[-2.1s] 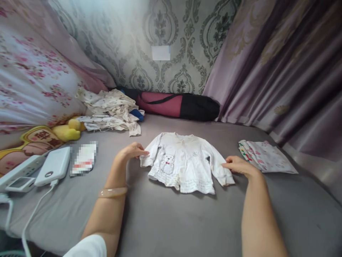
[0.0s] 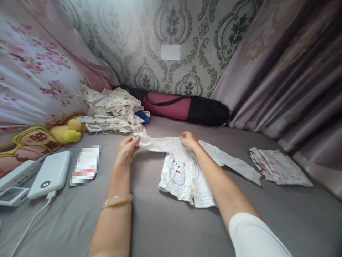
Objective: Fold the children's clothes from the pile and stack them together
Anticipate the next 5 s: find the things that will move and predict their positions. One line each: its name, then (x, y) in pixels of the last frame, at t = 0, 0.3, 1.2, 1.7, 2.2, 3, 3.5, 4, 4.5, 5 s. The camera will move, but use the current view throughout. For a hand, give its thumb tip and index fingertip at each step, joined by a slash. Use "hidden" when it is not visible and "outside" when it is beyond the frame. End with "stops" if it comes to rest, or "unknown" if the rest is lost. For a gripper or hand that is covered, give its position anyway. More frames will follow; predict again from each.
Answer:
left hand: (142, 137)/(140, 138) (138, 134)/(135, 138) (138, 139)/(133, 137) (137, 136)/(136, 142) (140, 141)/(138, 141) (137, 137)/(134, 139) (134, 143)/(134, 137) unknown
right hand: (180, 138)/(181, 135) (183, 135)/(181, 134) (182, 135)/(182, 135) (170, 136)/(168, 136) (171, 136)/(170, 136) (165, 138)/(166, 137) (153, 144)/(158, 137) (140, 147)/(145, 139) (133, 149)/(137, 141) (177, 142)/(180, 135)

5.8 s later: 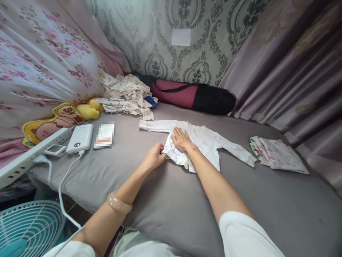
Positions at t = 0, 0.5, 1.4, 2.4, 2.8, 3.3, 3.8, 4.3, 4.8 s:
white baby cardigan with bear print: (192, 146) (192, 145) (192, 145) (193, 145) (192, 144) (190, 145) (190, 145) (193, 146) (186, 148)
left hand: (165, 154)/(165, 149) (158, 155)/(164, 151) (164, 154)/(171, 149) (187, 162)/(187, 164) (178, 157)/(182, 157) (200, 143)/(204, 140) (203, 143)/(200, 136) (206, 142)/(202, 140) (207, 130)/(205, 127)
right hand: (172, 136)/(174, 129) (172, 136)/(174, 129) (184, 146)/(188, 138) (203, 153)/(203, 157) (199, 156)/(192, 159) (224, 155)/(218, 154) (216, 164)/(218, 166) (220, 175)/(216, 176) (250, 158)/(248, 157)

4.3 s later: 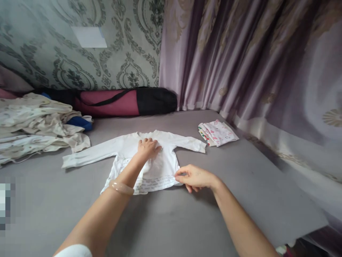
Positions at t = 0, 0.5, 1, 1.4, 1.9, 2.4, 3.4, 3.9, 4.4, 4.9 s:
left hand: (160, 147)/(157, 146) (159, 133)/(158, 131) (155, 130)/(155, 129) (154, 132)/(155, 130) (182, 149)/(177, 146) (172, 149)/(178, 148) (159, 134)/(161, 131) (156, 132)/(156, 128) (168, 137)/(168, 132) (168, 166)/(169, 157)
right hand: (176, 180)/(175, 181) (201, 145)/(200, 143) (202, 131)/(201, 132) (200, 135)/(202, 129) (201, 132)/(201, 131) (202, 137)/(201, 129) (180, 141)/(180, 138) (181, 141)/(189, 137) (174, 139)/(178, 132) (191, 142)/(194, 136)

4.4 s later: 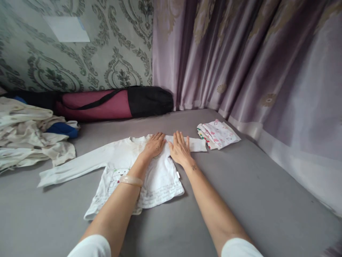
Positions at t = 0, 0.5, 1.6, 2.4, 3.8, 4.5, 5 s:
white baby cardigan with bear print: (138, 170) (138, 170) (138, 170) (138, 170) (139, 166) (137, 172) (141, 177)
left hand: (165, 141)/(164, 135) (165, 176)/(166, 165) (136, 179)/(132, 167) (137, 177)/(133, 166) (132, 176)/(133, 167) (165, 149)/(167, 149) (161, 129)/(161, 128)
right hand: (170, 144)/(175, 135) (190, 146)/(193, 139) (138, 161)/(144, 145) (155, 136)/(155, 134) (203, 149)/(208, 149) (195, 138)/(196, 134) (158, 142)/(155, 139)

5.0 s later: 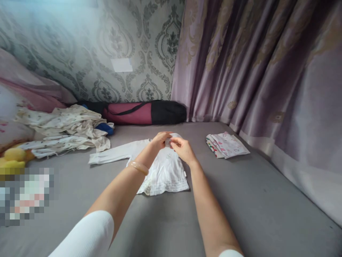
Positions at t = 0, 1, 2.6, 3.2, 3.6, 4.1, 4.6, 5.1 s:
left hand: (175, 133)/(174, 133) (151, 143)/(151, 140) (178, 139)/(175, 140) (179, 140)/(177, 139) (155, 151)/(157, 149) (151, 155)/(153, 148) (150, 153)/(152, 146) (148, 153)/(149, 148)
right hand: (172, 143)/(169, 140) (177, 150)/(172, 145) (180, 156)/(175, 154) (181, 159)/(179, 159) (171, 150)/(170, 147) (165, 152)/(165, 146) (170, 146)/(171, 138) (167, 144)/(173, 137)

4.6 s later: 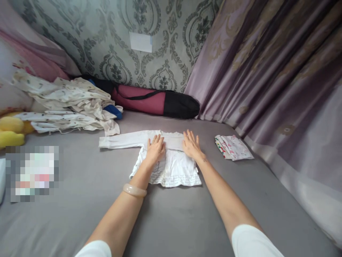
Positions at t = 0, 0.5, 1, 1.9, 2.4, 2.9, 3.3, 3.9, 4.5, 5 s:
left hand: (163, 145)/(164, 139) (160, 145)/(161, 140) (126, 136)/(127, 132) (109, 142)/(102, 143) (110, 142)/(104, 144) (115, 130)/(114, 132) (146, 125)/(141, 118) (177, 145)/(177, 137) (151, 142)/(154, 136) (153, 143)/(153, 136)
right hand: (183, 142)/(184, 133) (180, 138)/(185, 132) (163, 142)/(167, 136) (161, 144)/(164, 136) (178, 141)/(184, 136) (184, 137)/(183, 135) (177, 138)/(176, 139) (175, 138)/(174, 139) (181, 141)/(179, 139) (185, 145)/(182, 141)

